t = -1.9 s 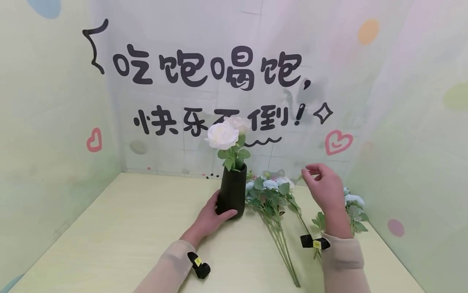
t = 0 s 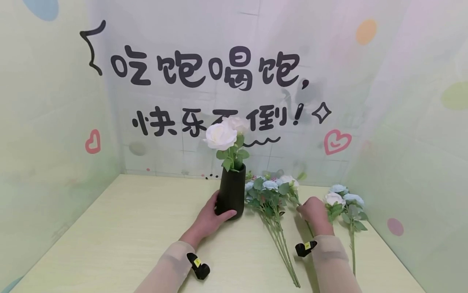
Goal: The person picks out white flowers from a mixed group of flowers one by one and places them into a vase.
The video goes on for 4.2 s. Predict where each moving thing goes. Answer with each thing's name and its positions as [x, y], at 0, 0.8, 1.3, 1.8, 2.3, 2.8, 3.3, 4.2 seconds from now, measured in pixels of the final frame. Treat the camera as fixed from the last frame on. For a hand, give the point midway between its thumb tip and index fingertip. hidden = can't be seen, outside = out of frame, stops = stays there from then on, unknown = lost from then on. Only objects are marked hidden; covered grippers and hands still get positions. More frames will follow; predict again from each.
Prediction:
large white rose with long stem: [299, 208] [306, 187] [306, 176] [303, 169] [302, 162] [299, 156] [298, 157] [302, 148]
right hand: [295, 212] [299, 187] [298, 177] [296, 176] [296, 173] [293, 168] [292, 169] [294, 162]

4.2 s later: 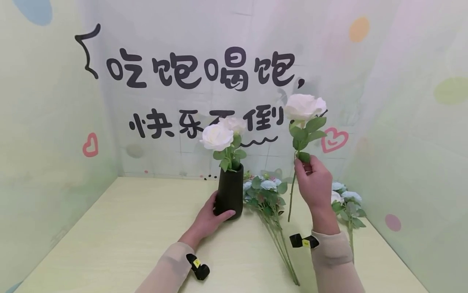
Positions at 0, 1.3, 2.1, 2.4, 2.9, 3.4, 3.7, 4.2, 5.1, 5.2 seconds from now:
large white rose with long stem: [299, 148] [301, 117] [243, 143] [236, 153] [232, 159] stops
right hand: [291, 162] [277, 127] [238, 157] [231, 165] [228, 171] [231, 170] [236, 172] [251, 176] [309, 164] [317, 166]

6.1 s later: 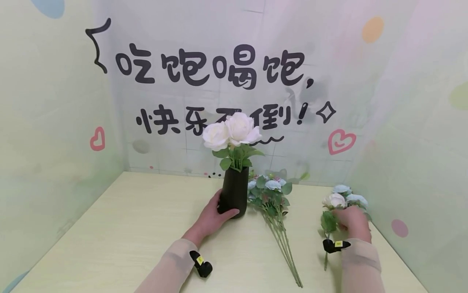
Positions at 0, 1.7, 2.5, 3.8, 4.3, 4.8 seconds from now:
white rose with short stem: [331, 221] [319, 211] [315, 184] [312, 167] [309, 162] [304, 140]
right hand: [329, 216] [312, 204] [309, 180] [306, 166] [306, 160] [300, 134]

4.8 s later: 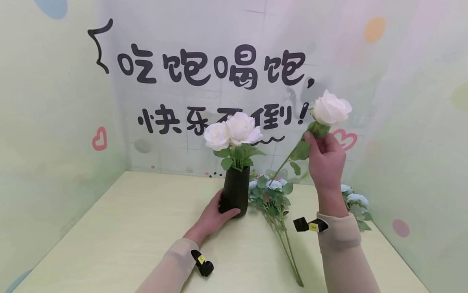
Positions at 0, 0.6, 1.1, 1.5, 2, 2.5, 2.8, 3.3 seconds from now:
white rose with short stem: [305, 140] [292, 124] [273, 133] [253, 147] [249, 147] [246, 156] stops
right hand: [301, 134] [285, 117] [265, 127] [248, 145] [244, 145] [243, 164] stops

